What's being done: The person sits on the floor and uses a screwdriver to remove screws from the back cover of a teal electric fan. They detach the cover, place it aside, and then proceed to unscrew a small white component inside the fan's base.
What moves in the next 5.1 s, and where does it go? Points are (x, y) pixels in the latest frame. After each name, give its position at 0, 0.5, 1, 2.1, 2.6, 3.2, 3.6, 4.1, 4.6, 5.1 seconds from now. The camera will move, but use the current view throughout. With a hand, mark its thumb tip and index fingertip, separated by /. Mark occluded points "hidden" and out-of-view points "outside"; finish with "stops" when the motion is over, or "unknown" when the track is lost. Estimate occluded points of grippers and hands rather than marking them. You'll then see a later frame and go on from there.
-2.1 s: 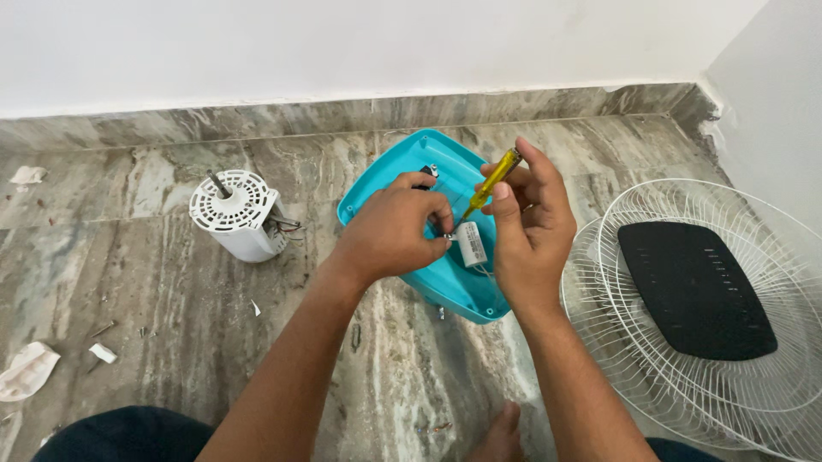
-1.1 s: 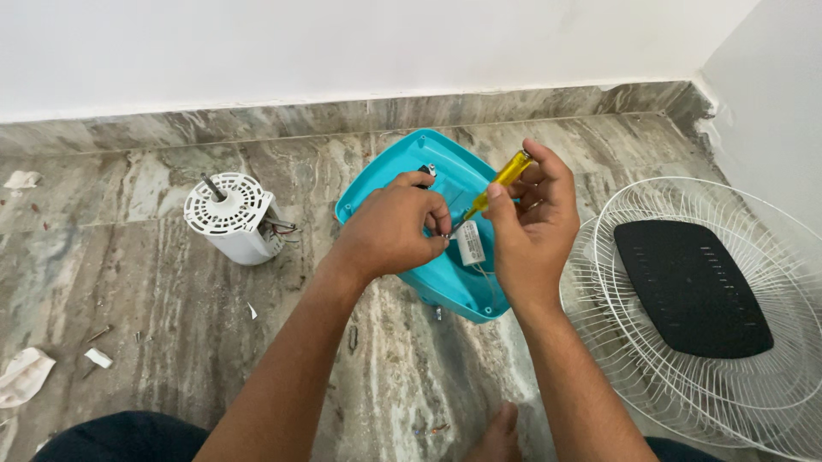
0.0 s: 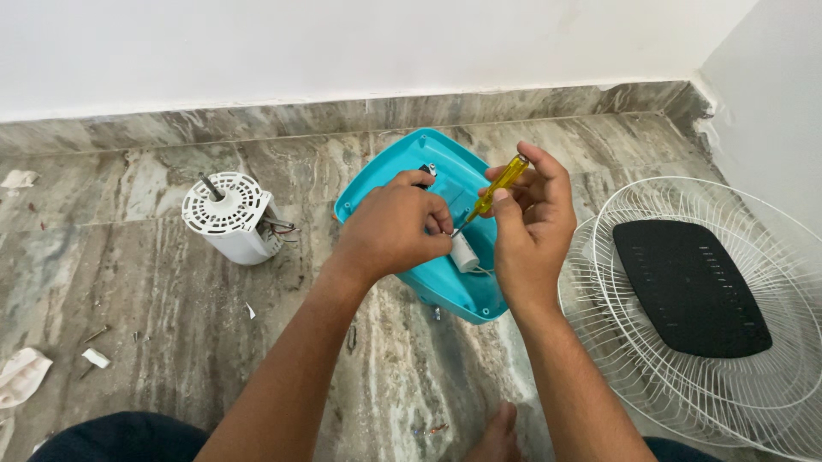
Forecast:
yellow-handled screwdriver: (493, 191) (495, 194) (509, 225) (388, 293) (382, 306) (392, 308) (387, 311) (372, 304) (257, 305) (207, 312)
teal plastic fan base: (434, 225) (437, 227) (433, 235) (547, 306) stops
small white capacitor with wires: (464, 253) (469, 251) (449, 250) (368, 325) (364, 338) (353, 340) (350, 331) (345, 334) stops
left hand: (440, 241)/(441, 236) (450, 240)/(454, 237) (431, 249)/(430, 244) (346, 317)/(349, 305) (339, 329)/(339, 324) (341, 326)/(352, 308) (333, 324)/(342, 306) (324, 326)/(325, 324) (217, 324)/(211, 326) (158, 346)/(158, 322)
right hand: (502, 191)/(521, 146) (503, 196)/(519, 153) (521, 207)/(527, 164) (362, 311)/(350, 273) (349, 325)/(349, 293) (368, 323)/(365, 297) (362, 333)/(361, 301) (339, 318)/(344, 289) (225, 323)/(235, 297) (198, 327)/(195, 307)

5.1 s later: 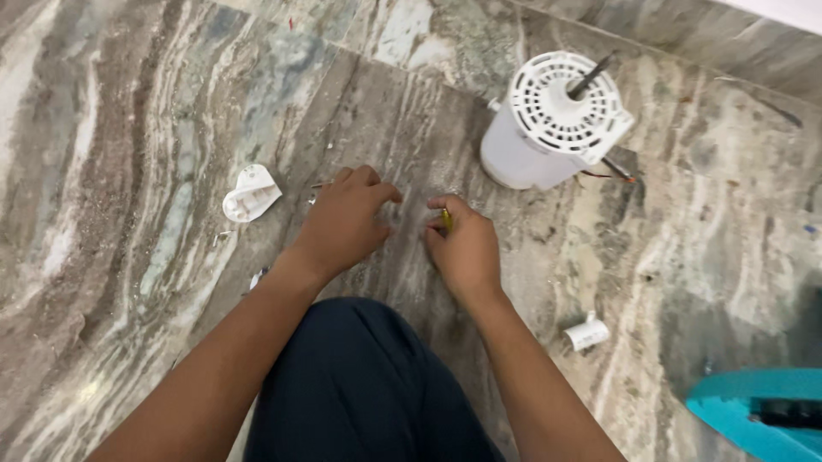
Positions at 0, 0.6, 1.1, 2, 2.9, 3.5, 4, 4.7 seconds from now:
yellow-handled screwdriver: (446, 219) (451, 219) (481, 222) outside (710, 418) (715, 392) (485, 192) (438, 154)
small white capacitor with wires: (586, 335) (586, 335) (586, 335) (588, 339) (636, 374) (655, 361) (426, 175) (387, 139)
left hand: (386, 233)/(395, 205) (363, 207)/(373, 205) (358, 195)/(370, 188) (586, 369)/(591, 314) (624, 385)/(624, 365) (656, 383)/(638, 355) (414, 192)/(409, 173) (374, 141)/(369, 110)
right hand: (430, 232)/(433, 206) (428, 226)/(433, 206) (458, 225)/(458, 210) (792, 457)/(766, 424) (672, 415)/(680, 376) (667, 385)/(669, 349) (452, 197)/(447, 175) (420, 163)/(416, 135)

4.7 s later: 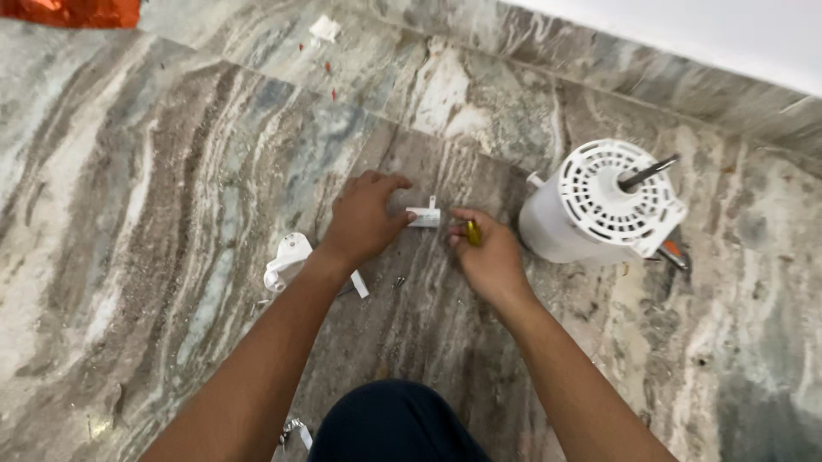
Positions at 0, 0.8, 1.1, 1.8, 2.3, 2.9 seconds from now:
yellow-handled screwdriver: (473, 232) outside outside outside hidden outside
teal plastic fan base: outside outside outside outside outside (793, 433)
left hand: (412, 219)/(407, 190) outside outside outside outside outside
right hand: (455, 241)/(451, 213) outside outside outside unknown

